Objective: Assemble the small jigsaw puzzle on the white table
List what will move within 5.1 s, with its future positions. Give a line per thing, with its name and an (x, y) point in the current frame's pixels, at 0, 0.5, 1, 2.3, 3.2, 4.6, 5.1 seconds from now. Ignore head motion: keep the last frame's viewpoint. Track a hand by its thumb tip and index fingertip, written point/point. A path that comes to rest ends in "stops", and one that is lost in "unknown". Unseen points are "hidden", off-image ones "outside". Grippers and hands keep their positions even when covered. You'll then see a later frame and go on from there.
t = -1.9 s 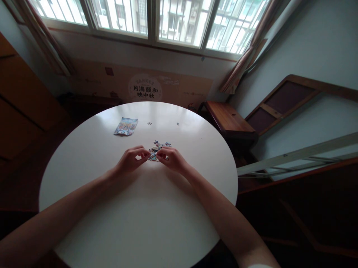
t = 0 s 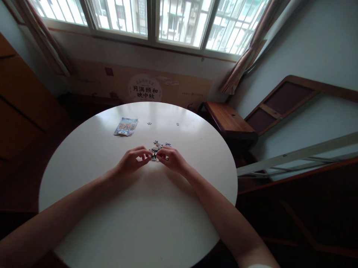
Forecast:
small jigsaw puzzle piece: (154, 155) (154, 155) (154, 155) (141, 147) (141, 147) hidden hidden
left hand: (150, 159)/(152, 156) (150, 158)/(152, 156) (150, 159)/(152, 156) (135, 147)/(138, 144) (136, 144)/(139, 142) (138, 144)/(140, 144) (139, 145)/(141, 145)
right hand: (158, 157)/(157, 158) (157, 157)/(156, 156) (157, 159)/(155, 158) (158, 157)/(156, 158) (155, 156)/(154, 155) (175, 135)/(176, 133) (181, 127)/(181, 126)

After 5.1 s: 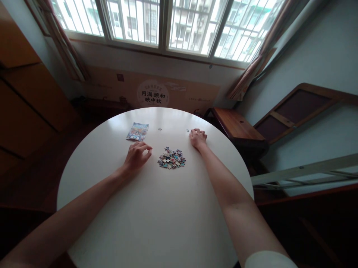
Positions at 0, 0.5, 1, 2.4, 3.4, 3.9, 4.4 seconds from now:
left hand: (151, 150)/(152, 151) (151, 151)/(152, 151) (151, 151)/(151, 152) (153, 156)/(155, 157) (157, 159)/(159, 160) (158, 161)/(160, 162) (159, 161)/(162, 160)
right hand: (191, 134)/(191, 132) (190, 134)/(190, 133) (189, 135)/(189, 132) (179, 162)/(179, 158) (178, 158)/(178, 155) (178, 158)/(176, 156) (177, 159)/(172, 158)

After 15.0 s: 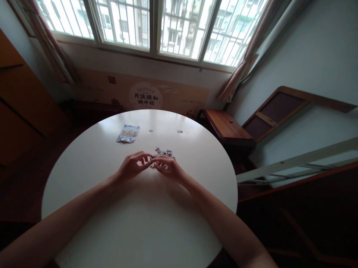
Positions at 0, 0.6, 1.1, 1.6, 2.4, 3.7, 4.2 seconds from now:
small jigsaw puzzle piece: (153, 157) (152, 158) (141, 152) hidden hidden (147, 131) (148, 131)
left hand: (151, 163)/(152, 158) (151, 163)/(152, 158) (141, 154)/(139, 151) (143, 157)/(143, 156) (147, 143)/(146, 139) (149, 137)/(148, 134) (149, 136)/(148, 133)

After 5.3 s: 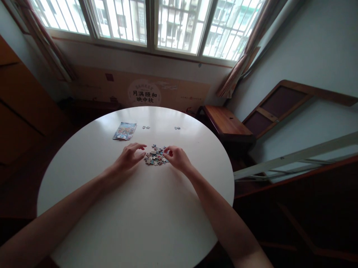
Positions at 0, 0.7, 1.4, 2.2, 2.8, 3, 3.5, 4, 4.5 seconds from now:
left hand: (145, 152)/(147, 148) (150, 165)/(148, 160) (153, 162)/(149, 160) (153, 159)/(149, 157) (150, 156)/(151, 155) (150, 157)/(151, 157) (152, 160)/(152, 161) stops
right hand: (164, 154)/(164, 154) (159, 159)/(159, 160) (156, 160)/(154, 156) (157, 163)/(149, 161) (157, 159)/(149, 156) (155, 160)/(151, 158) (154, 160)/(154, 161) (156, 157)/(156, 159) (158, 157)/(157, 159)

